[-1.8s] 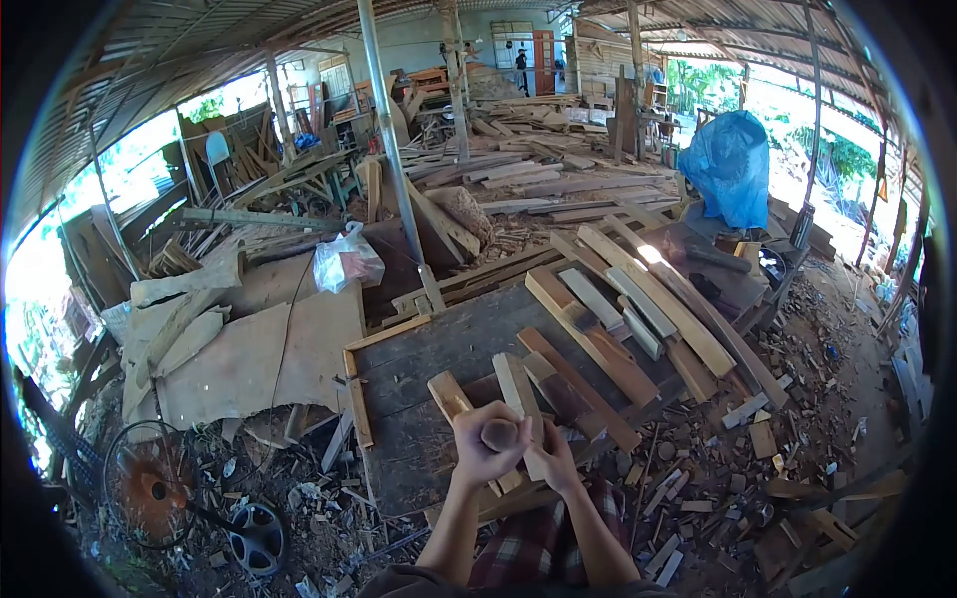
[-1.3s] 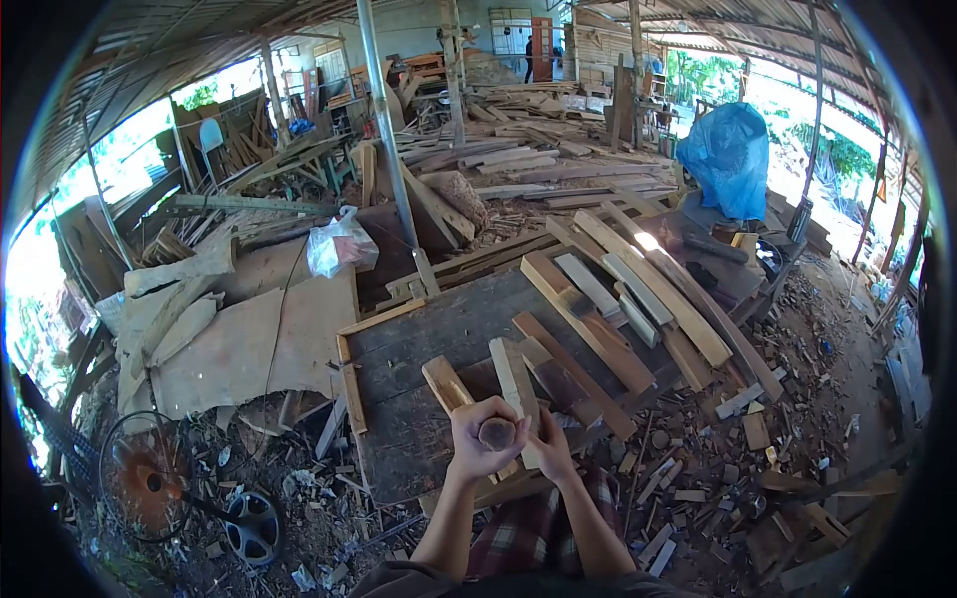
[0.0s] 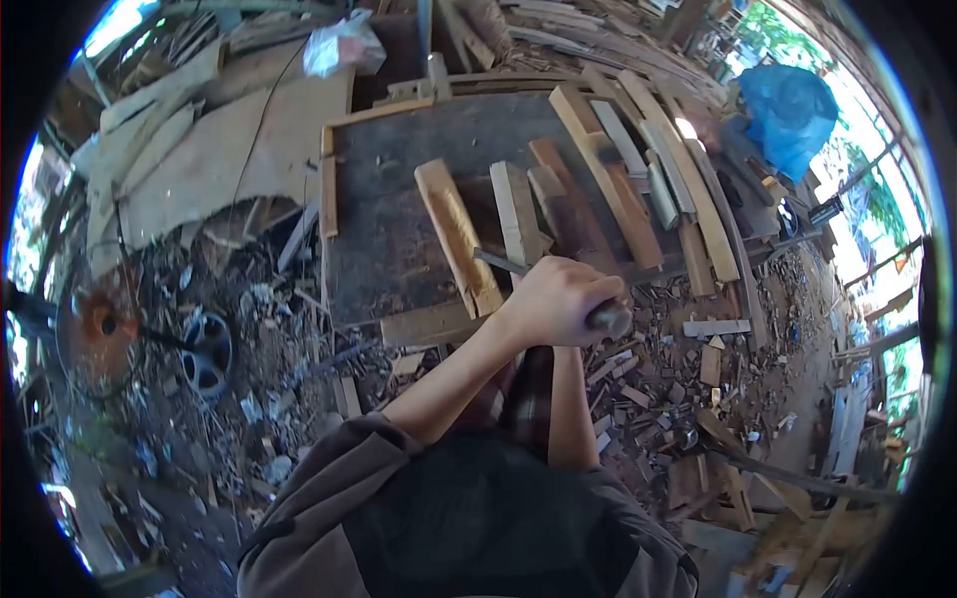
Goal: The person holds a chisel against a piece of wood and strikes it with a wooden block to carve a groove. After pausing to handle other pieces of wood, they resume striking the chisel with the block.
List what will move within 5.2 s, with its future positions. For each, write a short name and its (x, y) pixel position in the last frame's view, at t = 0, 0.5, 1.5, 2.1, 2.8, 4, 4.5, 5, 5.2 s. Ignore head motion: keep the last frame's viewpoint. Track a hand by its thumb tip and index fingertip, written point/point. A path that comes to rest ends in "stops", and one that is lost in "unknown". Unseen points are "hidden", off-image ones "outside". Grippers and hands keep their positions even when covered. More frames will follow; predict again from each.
chisel with dark wooden handle: (523, 271) (510, 262) (514, 244) (514, 220) (528, 203) (520, 199) (524, 207) (504, 206) (489, 206)
pale rectangular wooden block: (519, 227) (511, 242) (533, 251) (586, 262) (631, 201) (725, 218) (635, 208) (696, 235) (706, 239)
left hand: (613, 317)/(603, 303) (592, 301)/(591, 281) (601, 272)/(592, 250) (603, 221)/(585, 203) (597, 187)/(587, 181) (593, 175)/(582, 166) (595, 194)/(585, 185) (595, 181)/(584, 168) (587, 165)/(572, 151)
right hand: (541, 273)/(536, 258) (539, 292)/(531, 281) (542, 307)/(556, 288) (577, 294)/(609, 259) (624, 235)/(648, 216) (698, 254)/(705, 235) (629, 240)/(656, 219) (682, 272)/(703, 255) (689, 276)/(711, 252)

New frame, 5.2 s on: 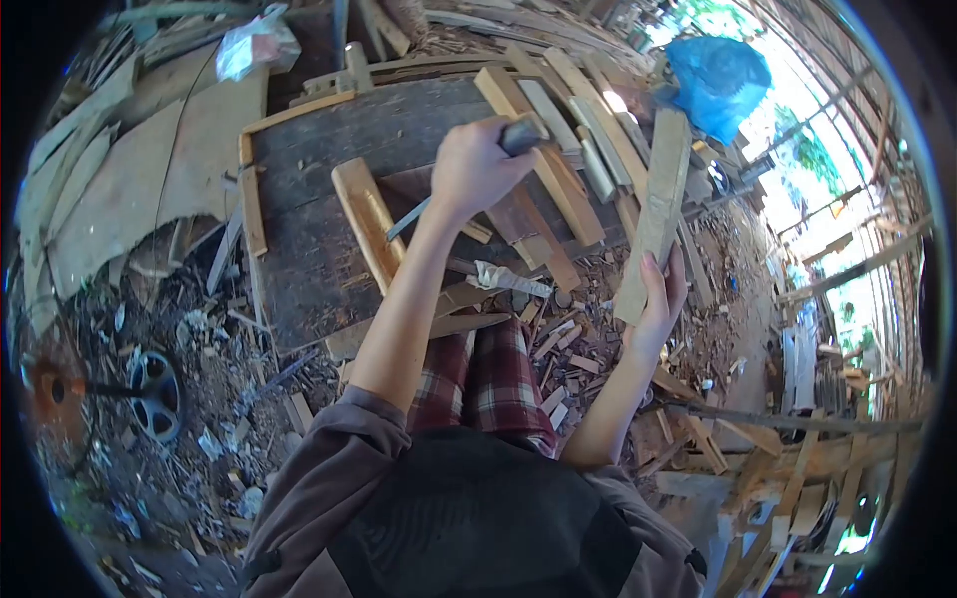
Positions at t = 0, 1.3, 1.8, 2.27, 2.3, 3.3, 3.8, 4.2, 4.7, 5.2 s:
chisel with dark wooden handle: (429, 203) (500, 175) (367, 312) (392, 311) (389, 311) (230, 431) (290, 365) (354, 350) (388, 268) (378, 233)
pale rectangular wooden block: (658, 217) (572, 318) (558, 327) (551, 330) (550, 329) (541, 330) stops
grooved wooden workpiece: (372, 230) (372, 230) (372, 230) (374, 242) (372, 240) (156, 350) (285, 278) (330, 266) (321, 270) (321, 270)
left hand: (532, 151)/(514, 137) (530, 175)/(519, 167) (402, 298)/(367, 298) (416, 310)/(375, 315) (410, 311)/(373, 317) (160, 398)/(172, 376) (316, 342)/(290, 349) (377, 347)/(343, 345) (501, 276)/(496, 261) (467, 212)/(455, 206)
right hand: (646, 255)/(663, 228) (546, 344)/(562, 334) (542, 346)/(550, 338) (538, 347)/(542, 340) (538, 347)/(541, 340) (535, 342)/(541, 333) (532, 341)/(532, 336) (528, 342)/(530, 335) (529, 341)/(537, 334) (529, 339)/(538, 331)

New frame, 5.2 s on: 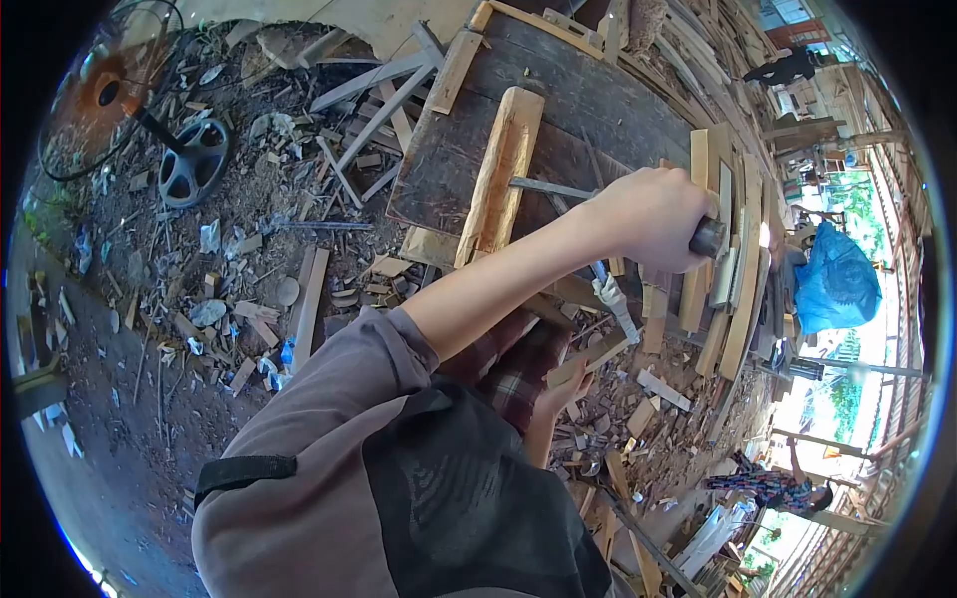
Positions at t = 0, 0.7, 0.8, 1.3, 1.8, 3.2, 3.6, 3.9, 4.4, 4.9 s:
chisel with dark wooden handle: (601, 197) (602, 211) (601, 213) (594, 215) (594, 211) (602, 156) (591, 152) stops
pale rectangular wooden block: (589, 359) (736, 425) (715, 367) (709, 347) (703, 363) (681, 348) (703, 333) (744, 324) (758, 320) (741, 277)
left hand: (688, 251)/(680, 237) (673, 274)/(668, 255) (671, 276)/(665, 258) (663, 274)/(661, 257) (664, 275)/(664, 254) (677, 159)/(663, 148) (683, 147)/(661, 143) (689, 140)/(661, 139) (685, 142)/(659, 141) (685, 154)/(664, 146)
right hand: (584, 363)/(589, 361) (709, 435)/(704, 415) (674, 392)/(708, 377) (678, 378)/(692, 360) (658, 373)/(667, 350) (662, 377)/(657, 360) (685, 366)/(680, 346) (720, 360)/(699, 340) (731, 360)/(731, 313) (732, 326)/(740, 281)

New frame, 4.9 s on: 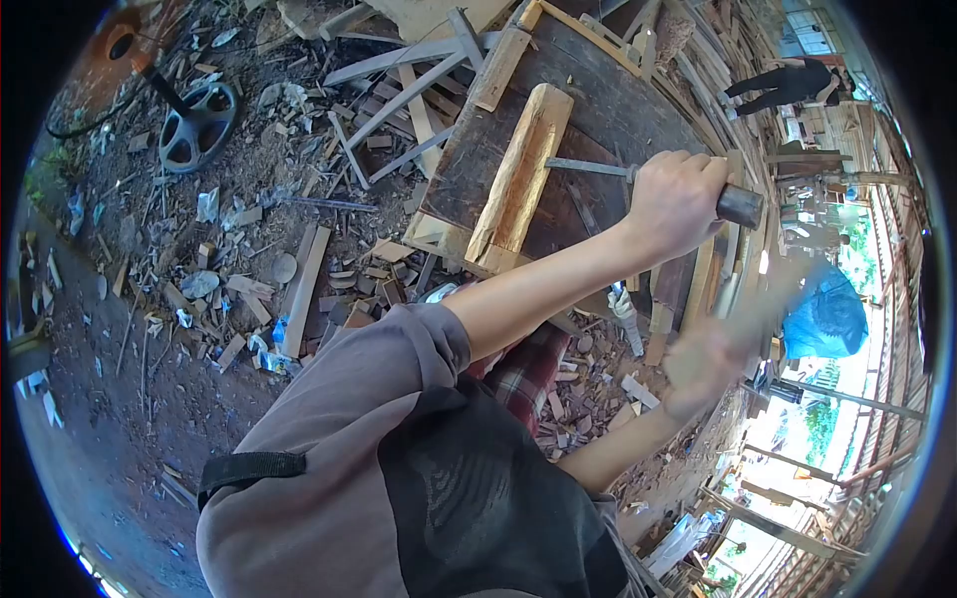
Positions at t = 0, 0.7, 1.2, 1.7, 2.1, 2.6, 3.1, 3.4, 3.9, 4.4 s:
chisel with dark wooden handle: (636, 175) (636, 173) (635, 176) (632, 177) (632, 185) (636, 197) (636, 186) (636, 180) (630, 169) (629, 171)
pale rectangular wooden block: (755, 314) (734, 278) (769, 344) (747, 303) (743, 348) (745, 361) (739, 366) (738, 368) (739, 367) (738, 294)
left hand: (725, 196)/(710, 188) (720, 191)/(708, 184) (712, 202)/(709, 190) (703, 210)/(698, 195) (695, 227)/(695, 213) (692, 246)/(693, 233) (698, 234)/(704, 217) (699, 228)/(706, 210) (702, 207)/(703, 195) (698, 206)/(695, 195)
right hand: (744, 358)/(752, 316) (714, 325)/(732, 299) (733, 347)/(727, 310) (722, 332)/(726, 312) (727, 372)/(724, 339) (731, 385)/(727, 350) (723, 391)/(718, 357) (724, 392)/(720, 358) (725, 391)/(719, 357) (725, 332)/(726, 303)

